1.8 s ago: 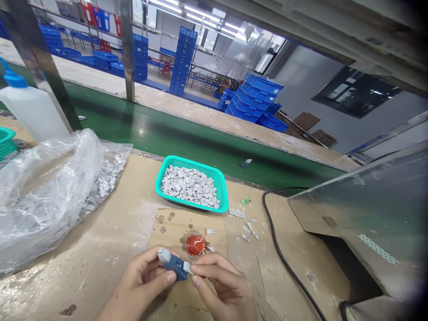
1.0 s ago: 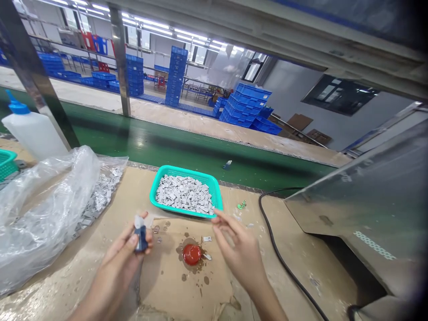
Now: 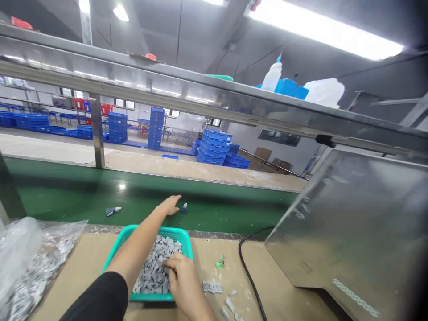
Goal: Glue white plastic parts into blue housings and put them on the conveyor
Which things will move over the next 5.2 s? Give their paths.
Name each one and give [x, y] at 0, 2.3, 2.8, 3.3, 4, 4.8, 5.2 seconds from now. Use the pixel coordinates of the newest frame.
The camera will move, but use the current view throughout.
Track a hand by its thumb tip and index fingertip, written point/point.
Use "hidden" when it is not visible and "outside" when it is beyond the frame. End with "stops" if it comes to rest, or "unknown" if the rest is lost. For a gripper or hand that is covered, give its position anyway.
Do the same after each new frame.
blue housing with white tip: [185, 209] outside hidden hidden outside outside outside
left hand: [180, 205]/[179, 199] outside unknown
right hand: [174, 268]/[158, 269] outside outside outside outside outside outside

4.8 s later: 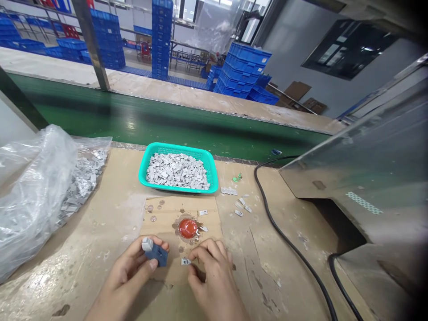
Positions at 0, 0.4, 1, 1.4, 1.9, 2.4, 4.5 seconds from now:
blue housing with white tip: [155, 252] [156, 266] [171, 269] [158, 274] [147, 273] [141, 261] [151, 234]
left hand: [158, 254]/[163, 243] [170, 269]/[165, 260] [180, 267]/[177, 275] [173, 267]/[164, 270] [170, 268]/[154, 273] [140, 257]/[145, 242] [156, 234]/[159, 217]
right hand: [199, 267]/[190, 263] [196, 266]/[187, 265] [196, 267]/[188, 269] [196, 266]/[188, 271] [196, 270]/[188, 278] [191, 266]/[182, 272] unknown

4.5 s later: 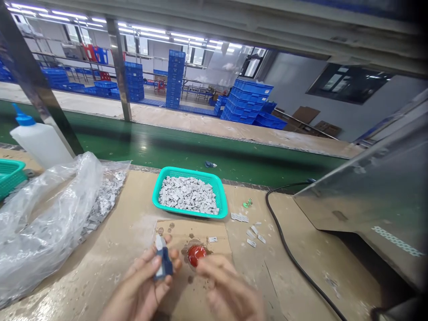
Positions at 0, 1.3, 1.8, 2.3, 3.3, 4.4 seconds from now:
blue housing with white tip: [163, 258] [144, 150] stops
blue housing with white tip: [211, 164] [203, 146] [176, 278] [166, 292] [157, 262] [150, 269]
small white plastic part: hidden [227, 202] [203, 279] [194, 309] [199, 261] [196, 275]
left hand: [167, 258]/[169, 241] [208, 147]/[210, 154] [204, 270]/[180, 271] [196, 309]/[175, 301] [167, 263]/[168, 258] [160, 268]/[166, 255]

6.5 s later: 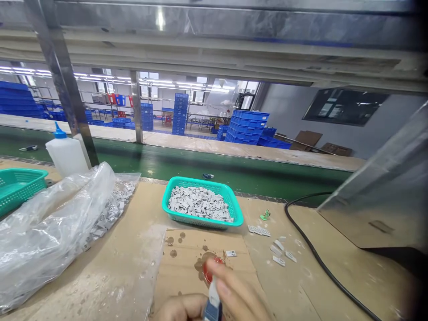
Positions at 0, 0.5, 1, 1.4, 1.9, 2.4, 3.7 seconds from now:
blue housing with white tip: hidden [164, 169] [152, 169] stops
blue housing with white tip: [208, 176] [208, 176] [208, 176] [198, 154] [148, 151] [168, 222] [170, 225]
small white plastic part: hidden hidden hidden hidden hidden [208, 225] [218, 269]

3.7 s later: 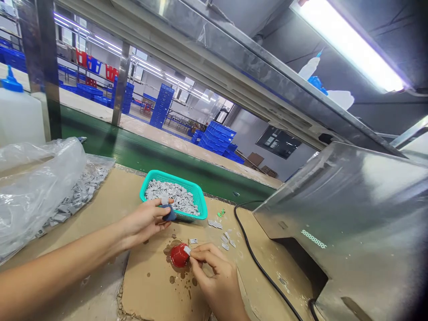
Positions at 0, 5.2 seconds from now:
right hand: [195, 257]/[188, 261] [186, 206]/[176, 202]

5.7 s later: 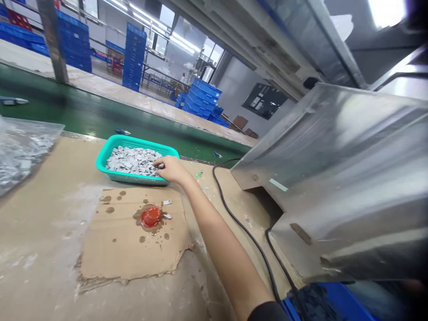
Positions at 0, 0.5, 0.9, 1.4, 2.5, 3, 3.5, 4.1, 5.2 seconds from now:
blue housing with white tip: [122, 132] [122, 132] [83, 85] [104, 166] [116, 191] [109, 180] [115, 187] [131, 198] [93, 92]
small white plastic part: hidden hidden [164, 152] [142, 185] [153, 211] [153, 207] [151, 208] [147, 204] hidden
right hand: [159, 172]/[151, 168] [161, 166]/[151, 168] [168, 155]/[161, 155] [151, 188]/[130, 197] [162, 216]/[153, 217] [162, 209]/[155, 213] [163, 209]/[155, 214] [152, 202]/[145, 201] [160, 166]/[156, 167]

